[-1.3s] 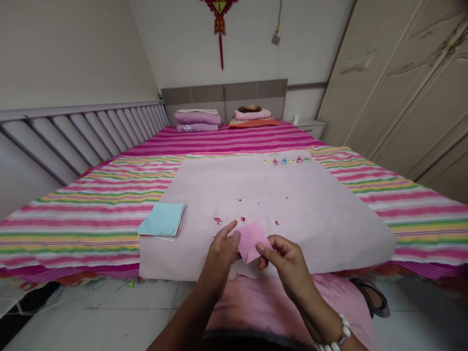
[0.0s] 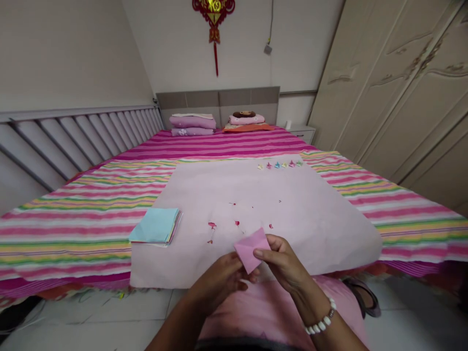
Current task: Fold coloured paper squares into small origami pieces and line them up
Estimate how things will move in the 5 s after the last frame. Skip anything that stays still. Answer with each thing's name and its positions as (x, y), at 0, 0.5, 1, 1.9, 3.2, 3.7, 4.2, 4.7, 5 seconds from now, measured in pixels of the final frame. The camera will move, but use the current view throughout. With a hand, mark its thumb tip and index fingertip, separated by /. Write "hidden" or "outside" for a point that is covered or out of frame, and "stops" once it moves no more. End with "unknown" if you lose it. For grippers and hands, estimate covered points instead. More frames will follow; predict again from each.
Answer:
pink origami paper: (252, 250) (248, 255) (250, 261) (248, 247) (250, 253) (252, 248) (250, 258) (251, 255) (250, 253)
left hand: (247, 254)/(253, 258) (244, 253)/(249, 256) (239, 249)/(246, 255) (253, 252)/(249, 265) (242, 248)/(240, 260) (246, 247)/(249, 244) (248, 254)/(256, 245) (249, 253)/(252, 241) (246, 248)/(241, 240)
right hand: (254, 252)/(253, 252) (250, 253)/(253, 256) (258, 259)/(255, 253) (253, 243)/(255, 250) (252, 246)/(247, 244) (249, 247)/(247, 252) (255, 252)/(245, 246) (261, 253)/(253, 251) (259, 254)/(249, 247)

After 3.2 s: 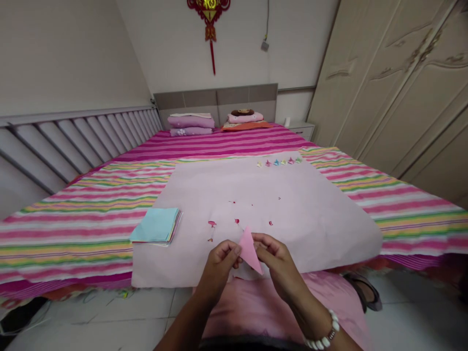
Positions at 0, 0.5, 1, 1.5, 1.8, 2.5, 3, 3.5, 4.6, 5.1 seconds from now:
pink origami paper: (249, 251) (250, 245) (249, 255) (249, 252) (249, 250) (245, 244) (249, 246) (249, 240) (241, 257) (242, 246)
left hand: (241, 246)/(240, 258) (245, 245)/(248, 241) (247, 251)/(255, 242) (247, 250)/(251, 239) (245, 245)/(240, 238) (243, 242)/(238, 232) (247, 254)/(245, 261) (246, 252)/(245, 264) (241, 241)/(239, 255) (244, 243)/(240, 231)
right hand: (250, 243)/(246, 241) (248, 245)/(246, 249) (254, 250)/(244, 244) (259, 250)/(252, 248) (258, 251)/(248, 244) (245, 246)/(248, 249) (249, 245)/(252, 231) (249, 241)/(252, 250) (247, 247)/(248, 267) (243, 253)/(250, 262)

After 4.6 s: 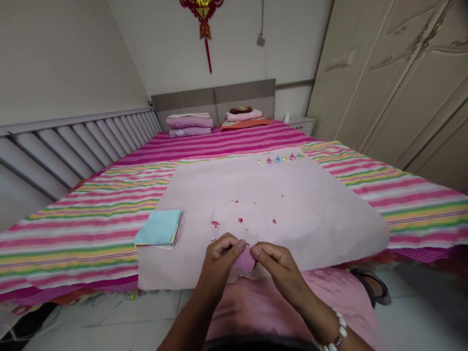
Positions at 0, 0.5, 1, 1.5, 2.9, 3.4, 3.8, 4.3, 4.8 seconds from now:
pink origami paper: (246, 257) (246, 246) (246, 245) (246, 248) (243, 254) (245, 260) (244, 257) (244, 252) (245, 253)
left hand: (245, 241)/(244, 255) (248, 243)/(244, 231) (244, 249)/(238, 234) (241, 250)/(242, 237) (244, 257)/(246, 249) (240, 259)/(245, 252) (233, 260)/(240, 260) (243, 258)/(237, 248) (238, 247)/(233, 230)
right hand: (251, 247)/(253, 268) (247, 253)/(255, 262) (247, 252)/(253, 259) (245, 254)/(252, 259) (247, 253)/(248, 247) (251, 257)/(249, 255) (253, 261)/(252, 261) (249, 259)/(249, 244) (249, 253)/(255, 265)

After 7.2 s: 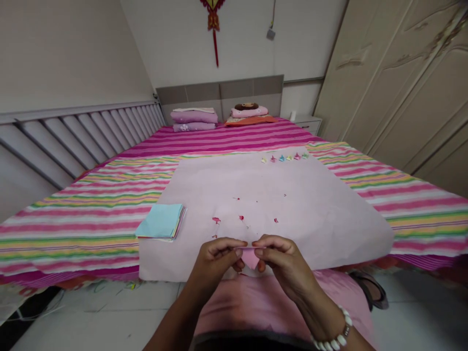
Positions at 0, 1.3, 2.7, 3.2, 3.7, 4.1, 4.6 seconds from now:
pink origami paper: (249, 256) (251, 251) (248, 243) (253, 250) (252, 247) stops
left hand: (243, 251)/(247, 247) (252, 252)/(248, 257) (245, 244)/(252, 244) (247, 247)/(249, 246) (249, 245)/(250, 239) (254, 248)/(253, 235) (252, 248)/(248, 233)
right hand: (256, 251)/(255, 246) (250, 252)/(254, 259) (258, 240)/(257, 248) (256, 243)/(256, 251) (251, 246)/(249, 244) (254, 245)/(247, 241) (260, 249)/(251, 248)

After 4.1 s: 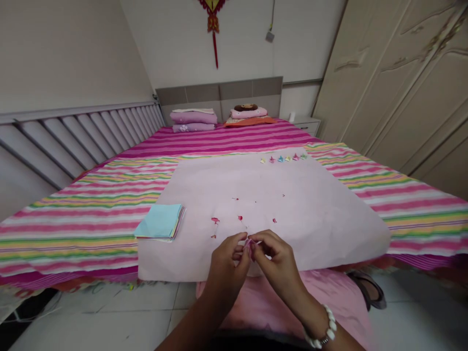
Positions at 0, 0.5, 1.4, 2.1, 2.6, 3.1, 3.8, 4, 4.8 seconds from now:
pink origami paper: (249, 248) (249, 245) (251, 246) (250, 258) (251, 252) stops
left hand: (252, 248)/(251, 235) (250, 248)/(246, 232) (250, 245)/(251, 247) (248, 246)/(239, 264) (248, 245)/(243, 263) (247, 243)/(241, 262) (244, 254)/(240, 249) (244, 254)/(242, 251) (251, 258)/(247, 256)
right hand: (252, 245)/(245, 241) (258, 248)/(249, 247) (251, 245)/(254, 248) (251, 248)/(256, 260) (254, 242)/(257, 254) (252, 248)/(257, 261) (251, 253)/(254, 246) (251, 257)/(254, 249) (250, 256)/(252, 250)

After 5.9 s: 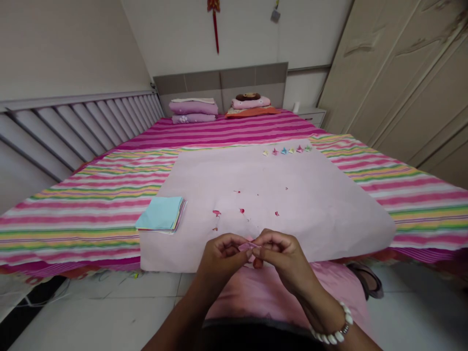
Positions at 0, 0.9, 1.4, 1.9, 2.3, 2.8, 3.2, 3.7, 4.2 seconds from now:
pink origami paper: (247, 247) (250, 247) (249, 245) (248, 242) (251, 241) (251, 241) (251, 235) (255, 245) (249, 244)
left hand: (253, 251)/(250, 248) (248, 248)/(251, 248) (251, 250)/(248, 242) (252, 249)/(245, 235) (248, 241)/(247, 231) (250, 237)/(250, 250) (254, 237)/(255, 249) (251, 249)/(251, 259) (247, 244)/(246, 239)
right hand: (251, 249)/(253, 247) (257, 252)/(257, 253) (254, 250)/(252, 228) (250, 247)/(252, 228) (254, 245)/(255, 226) (255, 243)/(255, 221) (255, 237)/(258, 217) (256, 247)/(251, 237) (250, 246)/(251, 248)

